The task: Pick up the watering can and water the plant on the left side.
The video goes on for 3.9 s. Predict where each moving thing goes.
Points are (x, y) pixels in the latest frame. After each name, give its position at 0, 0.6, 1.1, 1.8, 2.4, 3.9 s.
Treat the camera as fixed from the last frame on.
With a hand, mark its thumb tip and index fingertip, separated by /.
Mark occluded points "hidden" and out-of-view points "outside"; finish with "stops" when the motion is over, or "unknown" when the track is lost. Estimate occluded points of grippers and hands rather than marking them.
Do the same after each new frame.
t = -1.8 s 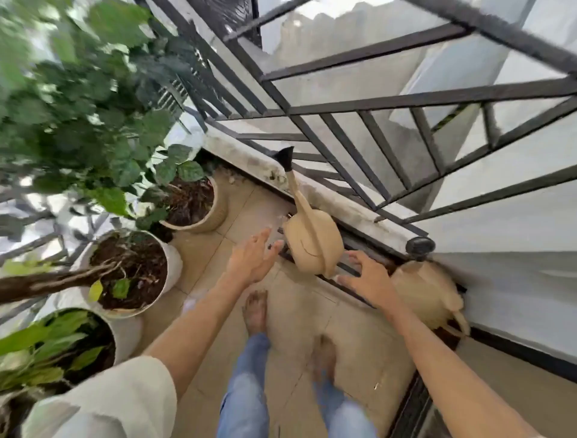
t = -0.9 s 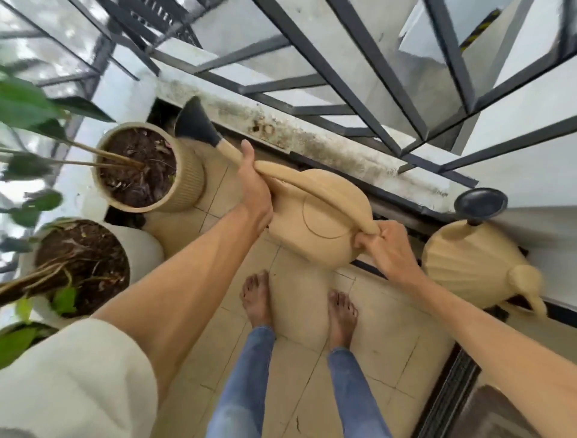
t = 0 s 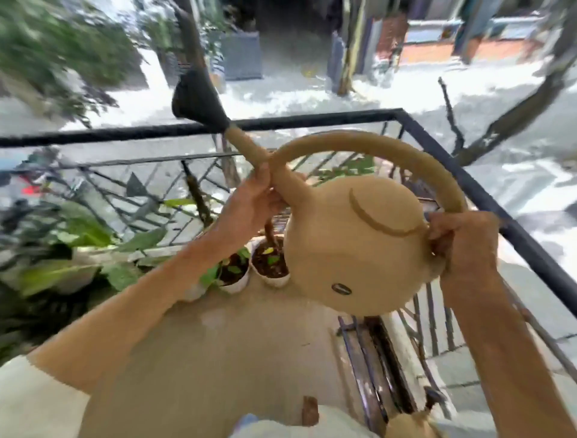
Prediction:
tan watering can with black sprinkler head: (359, 242) outside outside outside outside outside
left hand: (267, 168)/(289, 174) outside outside outside outside outside
right hand: (426, 237)/(431, 235) outside outside outside outside outside

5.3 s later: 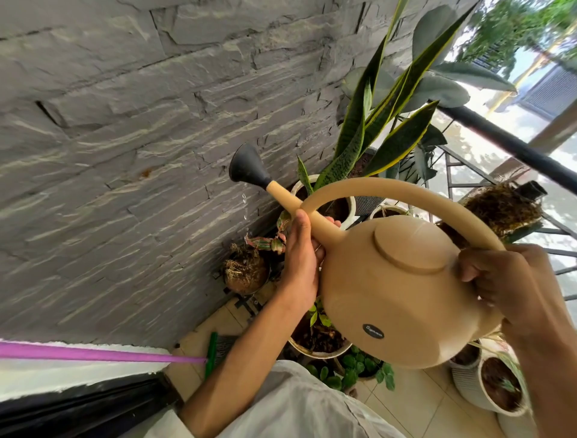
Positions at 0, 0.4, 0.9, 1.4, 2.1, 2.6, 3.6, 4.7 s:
tan watering can with black sprinkler head: (397, 289) (411, 281) (407, 283) (405, 283) (394, 253) (387, 242) (434, 199) outside
left hand: (303, 214)/(323, 216) (317, 202)/(347, 215) (318, 204)/(347, 219) (336, 185)/(351, 199) (347, 166)/(367, 191) (342, 160)/(360, 181) (426, 36)/(421, 74) outside
right hand: (462, 277)/(476, 277) (465, 262)/(480, 267) (459, 259)/(454, 254) (466, 275)/(478, 284) (440, 210)/(452, 227) (430, 191)/(439, 217) (528, 187)/(542, 228) outside

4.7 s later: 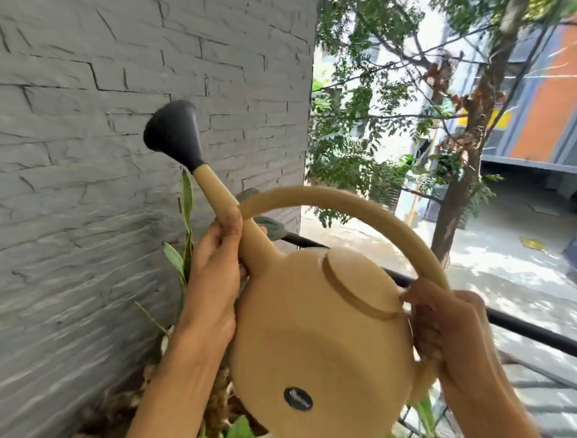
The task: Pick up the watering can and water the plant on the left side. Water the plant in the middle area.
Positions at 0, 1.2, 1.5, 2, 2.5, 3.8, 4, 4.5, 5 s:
tan watering can with black sprinkler head: (323, 341) (420, 312) (386, 291) (354, 288) (330, 273) (363, 267) (380, 272) (401, 285) (390, 279)
left hand: (236, 210)/(257, 221) (346, 273)/(348, 275) (324, 266)/(328, 269) (298, 274)/(304, 280) (281, 263)/(290, 271) (314, 243)/(317, 245) (326, 248)/(329, 252) (338, 265)/(346, 270) (328, 267)/(338, 272)
right hand: (405, 303)/(438, 325) (442, 295)/(467, 301) (397, 269)/(416, 278) (352, 257)/(367, 264) (322, 240)/(330, 246) (371, 244)/(389, 243) (387, 249)/(403, 248) (402, 259)/(417, 265) (386, 251)/(398, 256)

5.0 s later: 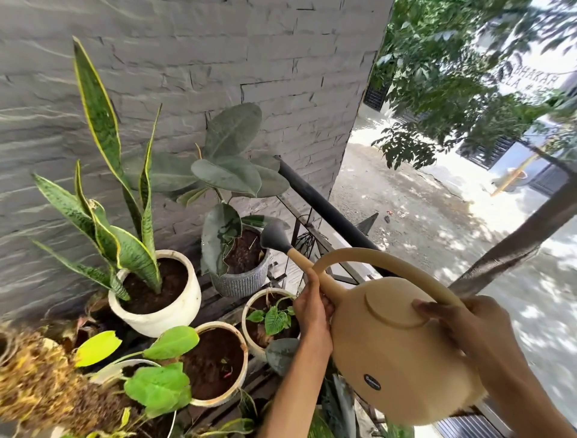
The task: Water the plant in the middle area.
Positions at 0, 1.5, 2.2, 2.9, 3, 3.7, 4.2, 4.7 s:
tan watering can with black sprinkler head: (402, 348) (392, 343) (388, 359) (378, 378) (362, 376) (346, 380) (335, 397) outside
left hand: (314, 270)/(331, 280) (311, 269)/(328, 283) (310, 269)/(324, 277) (265, 310)/(289, 328) (254, 314)/(278, 332) (235, 328)/(261, 338) (223, 299)/(248, 318) outside/(188, 435)
right hand: (417, 303)/(436, 327) (406, 301)/(431, 327) (417, 328)/(441, 356) (385, 340)/(396, 348) (372, 340)/(385, 350) (349, 343)/(368, 354) (353, 363)/(387, 372) outside

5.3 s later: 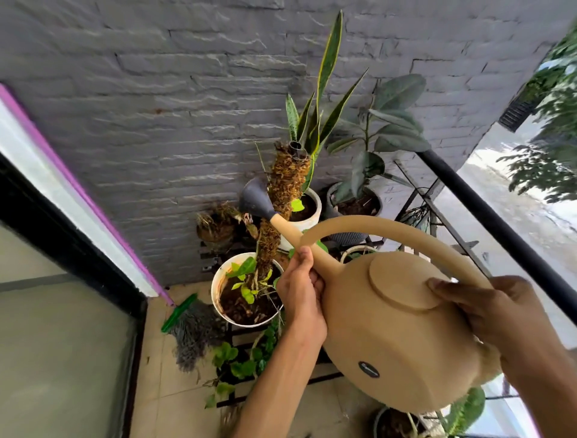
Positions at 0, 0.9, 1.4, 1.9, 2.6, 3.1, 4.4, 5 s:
tan watering can with black sprinkler head: (400, 330) (297, 303) (299, 312) (301, 323) (341, 368) (349, 378) (363, 413) (354, 415)
left hand: (308, 249)/(313, 244) (261, 229)/(267, 229) unknown
right hand: (422, 282)/(457, 311) (313, 256)/(324, 270) unknown

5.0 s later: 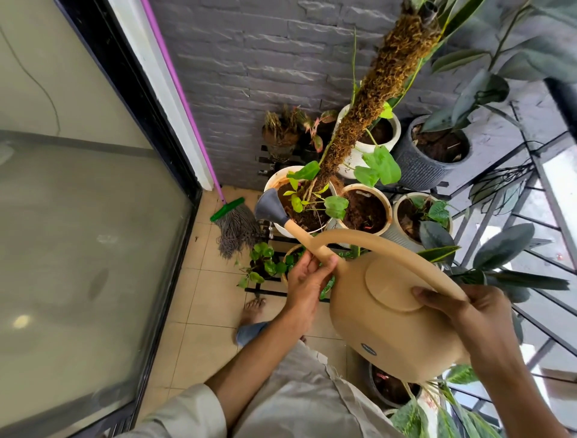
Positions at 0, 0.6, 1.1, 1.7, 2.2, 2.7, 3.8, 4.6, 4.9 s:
tan watering can with black sprinkler head: (395, 312) (374, 297) (363, 286) (360, 286) (383, 293) (443, 327) (445, 321) (481, 361) (466, 381)
left hand: (338, 264)/(327, 246) (324, 254)/(316, 237) (321, 241)/(313, 231) (313, 243)/(306, 229) (340, 246)/(329, 224) (394, 254)/(384, 232) (403, 249)/(388, 230) (438, 278)/(421, 265) (419, 292)/(407, 279)
right hand: (414, 293)/(421, 292) (388, 275)/(396, 268) (375, 265)/(385, 259) (377, 268)/(381, 263) (427, 298)/(433, 306) (495, 328)/(506, 345) (487, 308)/(523, 342) (521, 346)/(537, 369) (506, 358)/(516, 374)

